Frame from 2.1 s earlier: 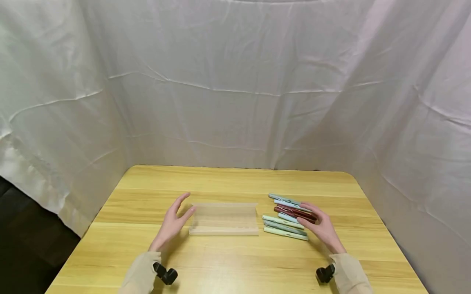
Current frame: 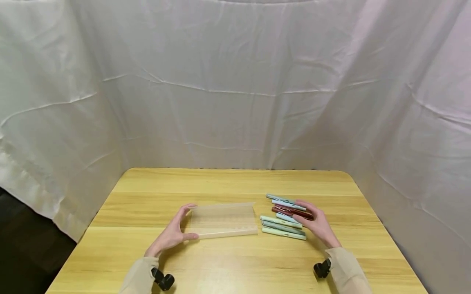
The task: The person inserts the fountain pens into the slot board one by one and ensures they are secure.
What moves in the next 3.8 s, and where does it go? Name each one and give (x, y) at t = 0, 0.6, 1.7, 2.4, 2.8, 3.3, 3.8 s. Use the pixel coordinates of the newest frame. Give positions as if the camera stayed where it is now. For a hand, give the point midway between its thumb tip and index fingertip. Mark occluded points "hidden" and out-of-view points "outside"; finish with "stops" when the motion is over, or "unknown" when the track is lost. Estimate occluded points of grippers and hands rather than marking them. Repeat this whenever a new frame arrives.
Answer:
right hand: (296, 209) (293, 201) (288, 194) (283, 197) (282, 197) (279, 201) (279, 203)

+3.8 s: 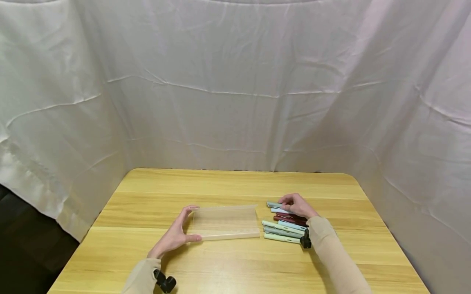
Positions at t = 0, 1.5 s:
gray-green fountain pen: (283, 206) (280, 193)
right hand: (281, 206) (276, 191)

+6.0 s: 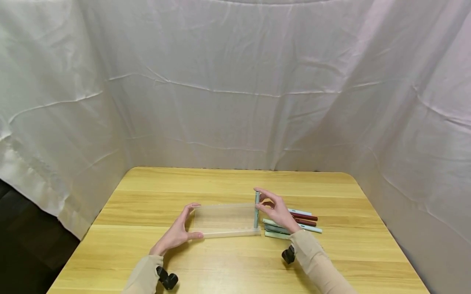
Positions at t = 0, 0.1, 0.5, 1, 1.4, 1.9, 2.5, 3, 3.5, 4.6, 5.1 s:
right hand: (256, 197) (255, 197) (253, 198) (254, 197) (258, 197) (266, 198) (275, 202) (280, 204) stops

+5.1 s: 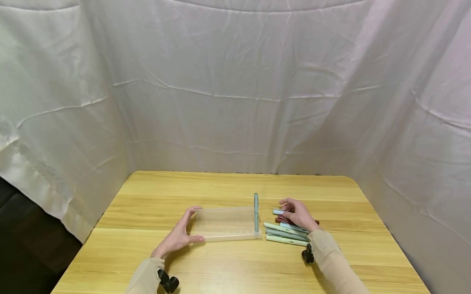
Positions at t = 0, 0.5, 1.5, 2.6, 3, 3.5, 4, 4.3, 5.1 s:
light blue fountain pen: (290, 215) (290, 215) (289, 214) (287, 204) (289, 203) (283, 203) (272, 204) (264, 205) (254, 213)
right hand: (283, 209) (282, 210) (282, 211) (282, 198) (282, 191) (281, 189) (276, 188) (269, 189) (256, 198)

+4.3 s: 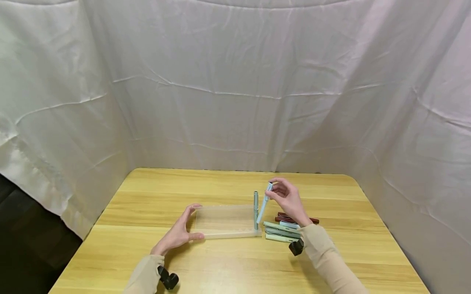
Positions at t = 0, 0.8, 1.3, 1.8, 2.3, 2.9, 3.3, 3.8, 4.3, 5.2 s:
light blue fountain pen: (264, 203) (254, 211) (252, 213) stops
right hand: (269, 188) (256, 197) (253, 200) (251, 201) (251, 200) (250, 199) (251, 199) (252, 197) (253, 197) (266, 198)

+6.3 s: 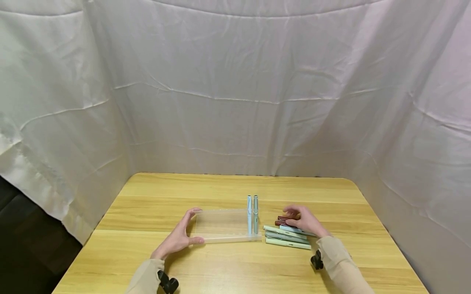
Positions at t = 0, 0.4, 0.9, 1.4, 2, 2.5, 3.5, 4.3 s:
dark red fountain pen: (296, 220) (296, 220) (296, 221) (296, 221) (296, 221) (296, 220) (293, 215) (293, 209)
right hand: (286, 217) (287, 217) (286, 218) (286, 218) (284, 218) (284, 217) (285, 211) (284, 207)

